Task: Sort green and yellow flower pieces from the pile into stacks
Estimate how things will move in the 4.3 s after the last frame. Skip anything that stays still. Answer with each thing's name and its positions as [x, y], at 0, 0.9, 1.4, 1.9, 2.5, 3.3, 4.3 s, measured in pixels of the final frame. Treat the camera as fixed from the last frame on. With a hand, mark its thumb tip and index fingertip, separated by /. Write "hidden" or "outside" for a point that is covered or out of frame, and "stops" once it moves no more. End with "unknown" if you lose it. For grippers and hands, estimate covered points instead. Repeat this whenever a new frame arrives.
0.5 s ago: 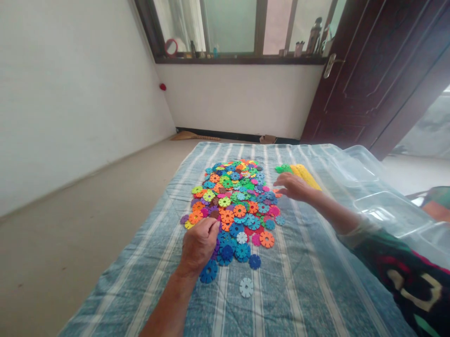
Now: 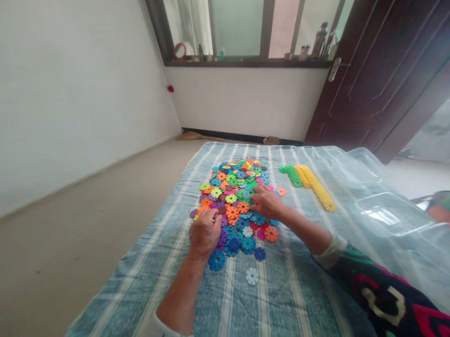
green flower piece: [252, 201] [266, 190] [301, 177] [294, 178] [297, 183] [297, 183] hidden
left hand: [218, 215]/[220, 216] [220, 214]/[222, 216] [220, 214]/[221, 217] [221, 214]/[221, 218] [231, 218]/[232, 212] [239, 226]/[240, 215] [238, 223]/[238, 216]
right hand: [250, 208]/[252, 205] [265, 189]/[266, 191] [300, 177]/[298, 179] [291, 179]/[290, 182] [244, 204]/[250, 206] [242, 205]/[244, 207] unknown

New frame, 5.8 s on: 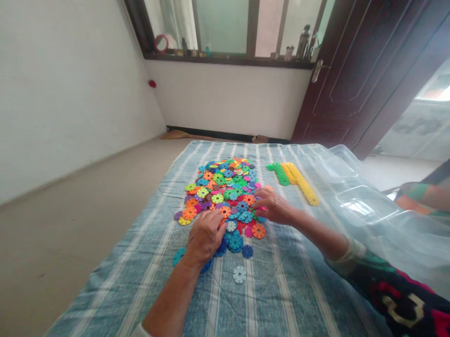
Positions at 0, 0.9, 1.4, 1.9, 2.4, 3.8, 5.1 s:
green flower piece: hidden hidden [253, 210] [259, 210] [257, 211] [285, 178] [285, 184]
left hand: [224, 223]/[226, 218] [215, 221]/[221, 220] [219, 220]/[222, 219] [226, 223]/[227, 219] stops
right hand: [256, 213]/[254, 212] [256, 217]/[257, 217] [253, 205]/[255, 212] [260, 203]/[262, 209] [257, 208]/[257, 211] [285, 180]/[282, 178] [252, 201]/[254, 200]

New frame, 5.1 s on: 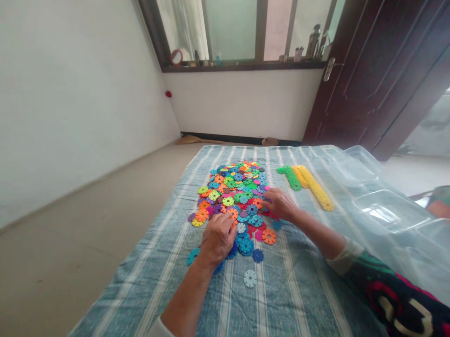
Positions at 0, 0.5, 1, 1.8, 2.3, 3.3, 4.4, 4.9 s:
left hand: [234, 224]/[236, 223] [233, 225]/[235, 224] [234, 226]/[238, 229] [241, 228]/[236, 217] [233, 228]/[230, 225] [219, 207]/[223, 212] [227, 199]/[225, 203] [228, 201]/[225, 202]
right hand: [262, 203]/[264, 203] [257, 217]/[258, 218] [281, 217]/[278, 217] [281, 221]/[277, 222] [281, 221]/[277, 222] [281, 221]/[278, 222] [280, 218]/[275, 220] unknown

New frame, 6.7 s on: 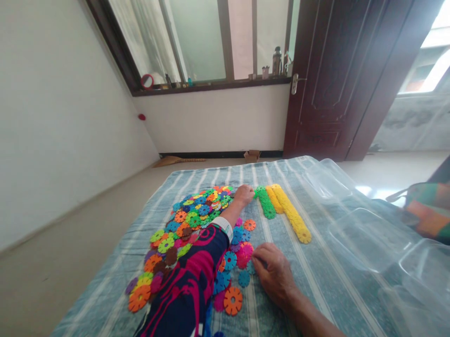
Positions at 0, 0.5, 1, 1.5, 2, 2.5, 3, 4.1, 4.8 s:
small green flower piece: hidden hidden hidden [218, 221] [231, 204] [254, 195] stops
left hand: [251, 195]/[254, 196] [241, 194]/[243, 195] [214, 221]/[220, 223] [209, 227]/[214, 226] [230, 207]/[229, 208] [250, 196]/[252, 195] [250, 197]/[251, 195] [221, 213]/[223, 215] [220, 229]/[218, 228]

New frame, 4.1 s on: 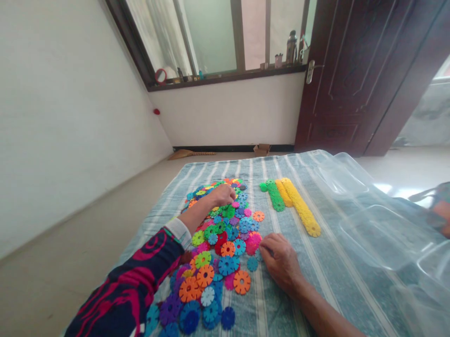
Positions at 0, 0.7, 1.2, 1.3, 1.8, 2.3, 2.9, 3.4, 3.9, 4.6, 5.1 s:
small green flower piece: hidden [232, 213] [230, 214] [235, 205] [263, 186] stops
small green flower piece: hidden hidden hidden hidden hidden hidden hidden hidden hidden [232, 213] [238, 199]
left hand: [230, 202]/[233, 205] [230, 218]/[228, 216] [230, 216]/[230, 215] [235, 208]/[235, 208] [259, 189]/[262, 189] [259, 189]/[261, 188] [260, 193]/[258, 193] [263, 191]/[261, 191] [258, 189]/[258, 190] [230, 215]/[229, 215] [234, 201]/[238, 201]

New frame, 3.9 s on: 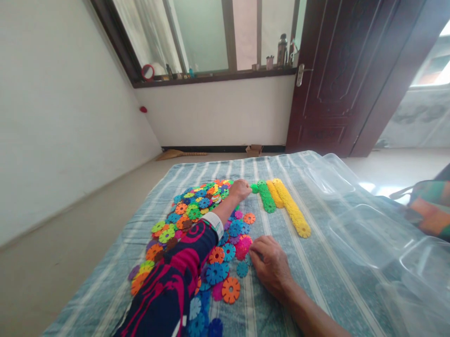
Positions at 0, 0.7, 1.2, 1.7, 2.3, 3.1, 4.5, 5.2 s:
small green flower piece: hidden [222, 218] [228, 202] [256, 189] [255, 189] [255, 189] [255, 189] hidden
small green flower piece: hidden hidden hidden hidden hidden hidden [218, 212] [255, 189]
left hand: [249, 192]/[249, 192] [220, 219]/[218, 219] [225, 204]/[228, 204] [251, 191]/[255, 189] [251, 191]/[252, 191] [243, 194]/[245, 194] [212, 212]/[215, 213] [251, 192]/[254, 191]

